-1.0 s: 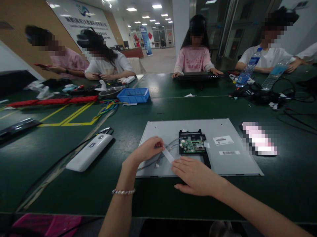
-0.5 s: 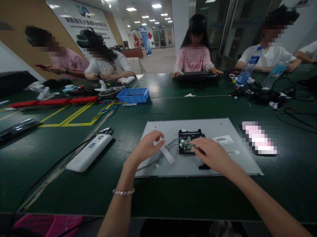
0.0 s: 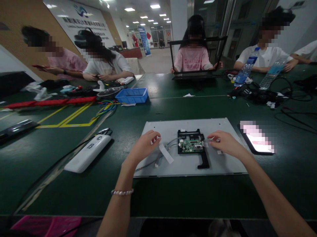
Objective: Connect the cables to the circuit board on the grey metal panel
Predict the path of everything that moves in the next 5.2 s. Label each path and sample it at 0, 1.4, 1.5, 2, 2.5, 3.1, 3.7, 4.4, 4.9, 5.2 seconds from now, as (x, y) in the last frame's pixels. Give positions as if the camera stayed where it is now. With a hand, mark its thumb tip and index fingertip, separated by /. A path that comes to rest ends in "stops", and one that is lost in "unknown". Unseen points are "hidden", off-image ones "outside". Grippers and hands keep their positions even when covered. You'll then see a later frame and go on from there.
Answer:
long white tape strip: (166, 153) (154, 147) stops
small white tape piece: (206, 143) (219, 153) stops
small white tape piece: (183, 130) (183, 130) (183, 130) (189, 130) (209, 130) (209, 129) (209, 129) (209, 129) (205, 127) (188, 129)
left hand: (160, 139)/(162, 139) (156, 138)/(160, 129) (157, 138)/(161, 130) (158, 139)/(163, 132) (162, 139)/(166, 134) (165, 142)/(169, 135) (175, 140)/(176, 129) (187, 143)/(184, 129) (188, 144)/(180, 128) (188, 144)/(180, 128)
right hand: (211, 142)/(207, 139) (203, 133)/(200, 129) (194, 134)/(191, 130) (191, 128)/(189, 129) (214, 132)/(209, 129) (217, 139)/(213, 134) (220, 133)/(218, 128) (212, 132)/(209, 132) (207, 128)/(205, 128) (191, 130)/(190, 131)

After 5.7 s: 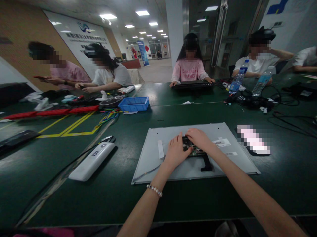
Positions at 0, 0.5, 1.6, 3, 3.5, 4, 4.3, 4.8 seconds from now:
long white tape strip: (160, 149) (160, 149) (160, 149) (160, 149) (160, 149) (160, 149) (162, 147) (160, 141)
small white tape piece: (220, 155) (220, 155) (220, 155) (206, 148) stops
left hand: (191, 148)/(183, 133) (190, 148)/(183, 133) (195, 150)/(198, 138) (203, 156)/(208, 149) (203, 156)/(208, 150) (169, 136)/(172, 129) (163, 143)/(164, 136) (154, 139)/(155, 139)
right hand: (189, 136)/(188, 138) (188, 137)/(187, 138) (222, 139)/(218, 135) (207, 148)/(205, 147) (208, 149)/(206, 149) (211, 142)/(208, 144) (210, 144)/(207, 146) (208, 145)/(205, 146)

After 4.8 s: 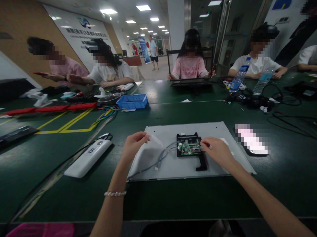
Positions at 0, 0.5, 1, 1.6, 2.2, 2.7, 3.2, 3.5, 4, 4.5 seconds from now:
long white tape strip: (156, 140) (164, 155) (163, 152) (164, 154) stops
left hand: (149, 138)/(150, 138) (160, 149)/(159, 151) (159, 148)/(161, 144) (163, 154)/(165, 152) (164, 157)/(161, 155) (160, 152)/(159, 154) (164, 156)/(162, 152) (164, 154)/(162, 152) (162, 151)/(161, 152) (160, 147)/(160, 150)
right hand: (204, 144)/(201, 145) (172, 176)/(167, 157) (167, 184)/(165, 164) (167, 181)/(167, 167) (166, 181)/(164, 166) (168, 184)/(165, 168) (167, 181)/(163, 166) (167, 183)/(163, 167) (169, 184)/(166, 169) (171, 182)/(167, 168)

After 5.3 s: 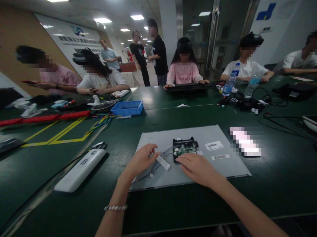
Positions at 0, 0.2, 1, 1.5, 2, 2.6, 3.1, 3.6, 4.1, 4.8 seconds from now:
long white tape strip: (163, 163) (163, 162) (151, 155) stops
small white tape piece: (200, 153) (200, 150) (213, 157) stops
small white tape piece: (178, 139) (178, 139) (178, 139) (178, 139) (178, 140) (203, 138) (204, 139) (204, 139) (204, 139) (198, 134)
left hand: (159, 153)/(159, 149) (158, 154)/(160, 153) (149, 148)/(152, 140) (152, 149)/(155, 140) (154, 151)/(158, 142) (156, 151)/(160, 143) (170, 152)/(169, 137) (184, 159)/(181, 135) (186, 163)/(181, 138) (186, 163)/(179, 137)
right hand: (183, 166)/(176, 161) (203, 149)/(198, 144) (209, 147)/(208, 146) (205, 140)/(202, 136) (180, 140)/(179, 140) (205, 137)/(202, 139) (212, 141)/(207, 138) (214, 144)/(211, 143) (213, 140)/(211, 138) (199, 136)/(196, 135)

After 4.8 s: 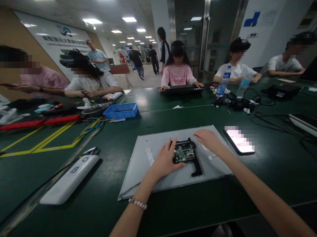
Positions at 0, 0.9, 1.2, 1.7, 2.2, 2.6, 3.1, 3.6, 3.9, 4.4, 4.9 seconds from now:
small white tape piece: (210, 157) (210, 157) (210, 157) (210, 157) (210, 157) (210, 157) (210, 157) (198, 153) (197, 151) (199, 153) (199, 152)
small white tape piece: (195, 135) (177, 140) (177, 139) (177, 140) hidden hidden hidden (176, 141) stops
left hand: (185, 165)/(177, 138) (184, 166)/(176, 139) (184, 166)/(176, 139) (184, 166)/(176, 139) (185, 166)/(176, 139) (185, 166)/(177, 139) (185, 165)/(180, 139) (198, 164)/(199, 151) (198, 165)/(200, 156) stops
right hand: (196, 137)/(194, 136) (179, 141)/(179, 143) (180, 142)/(178, 142) (180, 142)/(178, 143) (192, 141)/(188, 138) (213, 145)/(208, 142) (207, 146)/(204, 143) (199, 152)/(198, 151) stops

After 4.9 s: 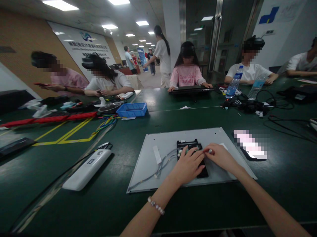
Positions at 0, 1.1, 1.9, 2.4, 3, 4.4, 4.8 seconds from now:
small white tape piece: (206, 153) (205, 153) (204, 154) (204, 153) (217, 160) stops
small white tape piece: (182, 140) (182, 140) (185, 132) (186, 135) (186, 135) (200, 133) (206, 139)
left hand: (205, 167)/(207, 157) (179, 141)/(180, 140) (184, 134)/(185, 136) (181, 135)/(183, 134) (182, 150)/(182, 139) (189, 166)/(182, 141) (188, 164)/(181, 140)
right hand: (206, 153)/(203, 153) (208, 151)/(204, 151) (212, 147)/(209, 147) (206, 155)/(204, 151) (213, 148)/(212, 149) (201, 135)/(199, 136) (211, 141)/(207, 139)

